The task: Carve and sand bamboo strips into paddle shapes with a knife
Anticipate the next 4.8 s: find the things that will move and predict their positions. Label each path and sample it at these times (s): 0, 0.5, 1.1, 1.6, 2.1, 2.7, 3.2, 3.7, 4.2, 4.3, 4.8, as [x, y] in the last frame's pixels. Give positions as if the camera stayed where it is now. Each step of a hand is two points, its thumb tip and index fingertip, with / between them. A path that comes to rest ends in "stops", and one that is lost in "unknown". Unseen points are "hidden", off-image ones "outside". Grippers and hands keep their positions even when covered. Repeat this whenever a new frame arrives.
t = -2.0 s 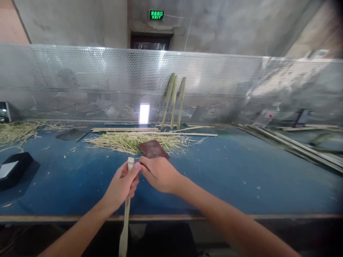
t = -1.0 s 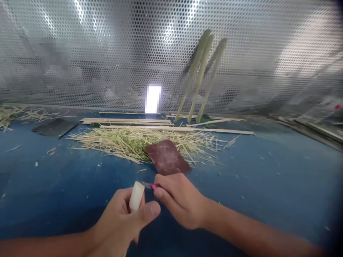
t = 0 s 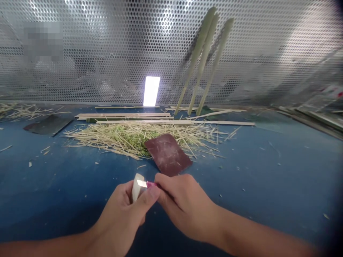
paddle-shaped bamboo strip: [137, 190] [136, 194] [142, 200] [140, 200] [136, 205] [135, 206] [134, 207] stops
pink craft knife: [150, 185] [164, 170] [157, 191] [153, 191] [157, 176] [149, 201] [147, 198] [149, 200] [148, 193] [148, 193] [148, 200]
left hand: [160, 184]/[147, 203] [161, 185]/[139, 211] [165, 191]/[152, 218] [165, 195]/[150, 220] [162, 202]/[141, 228] [159, 205]/[143, 224] [159, 199]/[144, 224] [162, 206]/[146, 221] [159, 202]/[141, 226] [158, 199]/[137, 229] [159, 204]/[144, 223]
right hand: [151, 187]/[164, 200] [164, 166]/[177, 186] [156, 194]/[168, 206] [155, 194]/[168, 205] [155, 178]/[170, 195] [151, 205]/[164, 212] [149, 200]/[161, 208] [149, 203]/[164, 213] [150, 199]/[163, 210] [150, 196]/[163, 207] [147, 205]/[166, 215]

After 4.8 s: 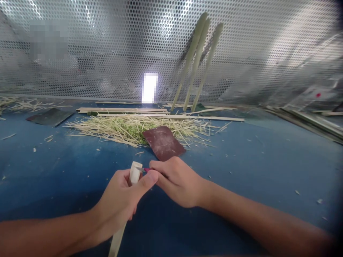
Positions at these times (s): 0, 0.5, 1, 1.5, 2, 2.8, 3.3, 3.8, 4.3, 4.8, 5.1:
paddle-shaped bamboo strip: [134, 177] [134, 177] [132, 179] [132, 180] [134, 180] [135, 181] [134, 179] [138, 180] [136, 179] [136, 184] [136, 183]
pink craft knife: [147, 170] [148, 170] [148, 171] [153, 157] [147, 172] [146, 171] [161, 139] [149, 172] [149, 171] [152, 150] [151, 155]
left hand: [157, 170]/[144, 191] [157, 171]/[138, 198] [156, 172]/[134, 202] [154, 173]/[134, 201] [158, 174]/[146, 192] [156, 172]/[137, 201] [155, 168]/[136, 193] [160, 173]/[146, 198] [158, 171]/[144, 193] [158, 178]/[140, 203] [160, 184]/[140, 197]
right hand: [147, 172]/[163, 182] [149, 172]/[159, 181] [149, 173]/[158, 182] [151, 156]/[162, 168] [147, 173]/[161, 183] [149, 174]/[159, 183] [159, 144]/[168, 159] [151, 172]/[165, 184] [151, 171]/[163, 181] [152, 149]/[163, 163] [151, 154]/[167, 168]

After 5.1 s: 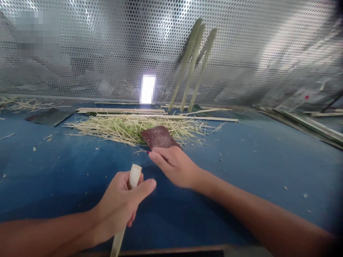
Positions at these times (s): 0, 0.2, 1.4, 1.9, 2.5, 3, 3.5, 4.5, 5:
paddle-shaped bamboo strip: [134, 178] [133, 179] [135, 178] [137, 177] [144, 181] [139, 177] [135, 178] [131, 175] [134, 178]
pink craft knife: [148, 153] [147, 169] [155, 147] [152, 149] [155, 152] [150, 169] [147, 168] [144, 165] [142, 171]
left hand: [157, 179]/[138, 192] [154, 180]/[144, 191] [156, 172]/[141, 187] [153, 172]/[150, 185] [156, 179]/[150, 198] [154, 172]/[146, 184] [153, 169]/[145, 183] [153, 173]/[138, 184] [161, 180]/[135, 202]
right hand: [148, 151]/[163, 165] [147, 168]/[161, 178] [155, 145]/[164, 160] [153, 147]/[164, 162] [155, 150]/[168, 166] [150, 168]/[163, 179] [148, 168]/[157, 176] [147, 163]/[159, 176] [144, 172]/[157, 180]

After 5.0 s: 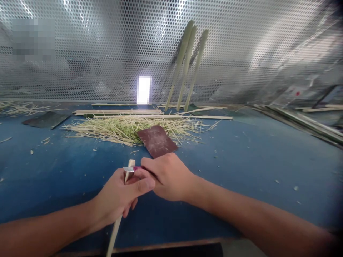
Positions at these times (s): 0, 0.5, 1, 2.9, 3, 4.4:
paddle-shaped bamboo strip: [129, 176] [128, 174] [129, 176] [128, 177] [132, 186] [130, 180]
pink craft knife: [137, 169] [137, 167] [144, 151] [145, 148] [157, 135] [140, 169]
left hand: [154, 176]/[130, 198] [152, 170]/[140, 190] [151, 168]/[133, 189] [144, 168]/[133, 190] [148, 173]/[133, 198] [153, 172]/[136, 188]
right hand: [139, 170]/[151, 177] [143, 172]/[149, 175] [146, 150]/[157, 165] [146, 149]/[156, 155] [155, 137]/[162, 147] [143, 169]/[156, 180]

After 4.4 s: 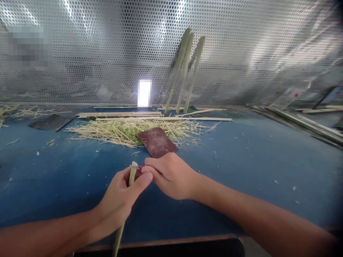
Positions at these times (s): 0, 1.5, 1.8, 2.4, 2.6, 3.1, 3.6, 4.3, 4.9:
pink craft knife: [141, 168] [146, 149] [142, 169] [140, 170] [138, 168] [149, 150] [140, 170] [142, 165] [139, 170]
left hand: [153, 171]/[137, 186] [149, 167]/[131, 193] [150, 174]/[134, 193] [151, 168]/[133, 192] [147, 166]/[132, 192] [149, 172]/[132, 196] [146, 171]/[137, 195] [147, 168]/[135, 187] [148, 170]/[135, 188]
right hand: [144, 168]/[156, 178] [145, 151]/[157, 158] [143, 168]/[154, 177] [141, 172]/[151, 179] [142, 170]/[151, 176] [148, 148]/[158, 162] [142, 171]/[154, 181] [142, 164]/[155, 176] [141, 169]/[152, 178]

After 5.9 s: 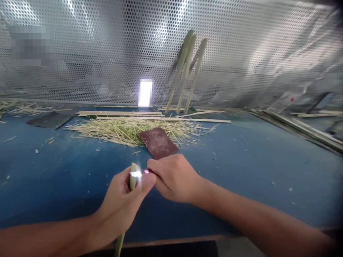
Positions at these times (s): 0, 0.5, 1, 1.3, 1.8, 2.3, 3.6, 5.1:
paddle-shaped bamboo strip: [133, 181] [133, 175] [133, 177] [134, 178] [135, 179] [134, 178] [133, 179] [128, 188]
pink craft knife: [145, 172] [145, 163] [144, 168] [146, 169] [150, 151] [145, 170] [143, 171] [150, 163]
left hand: [154, 172]/[137, 187] [148, 167]/[136, 187] [152, 169]/[138, 186] [151, 169]/[143, 186] [155, 174]/[133, 191] [156, 172]/[138, 188] [155, 173]/[141, 194] [141, 173]/[133, 196]
right hand: [147, 172]/[156, 179] [144, 163]/[155, 168] [146, 169]/[157, 177] [146, 170]/[158, 176] [150, 149]/[160, 161] [146, 170]/[159, 178] [147, 172]/[161, 183] [151, 161]/[167, 176]

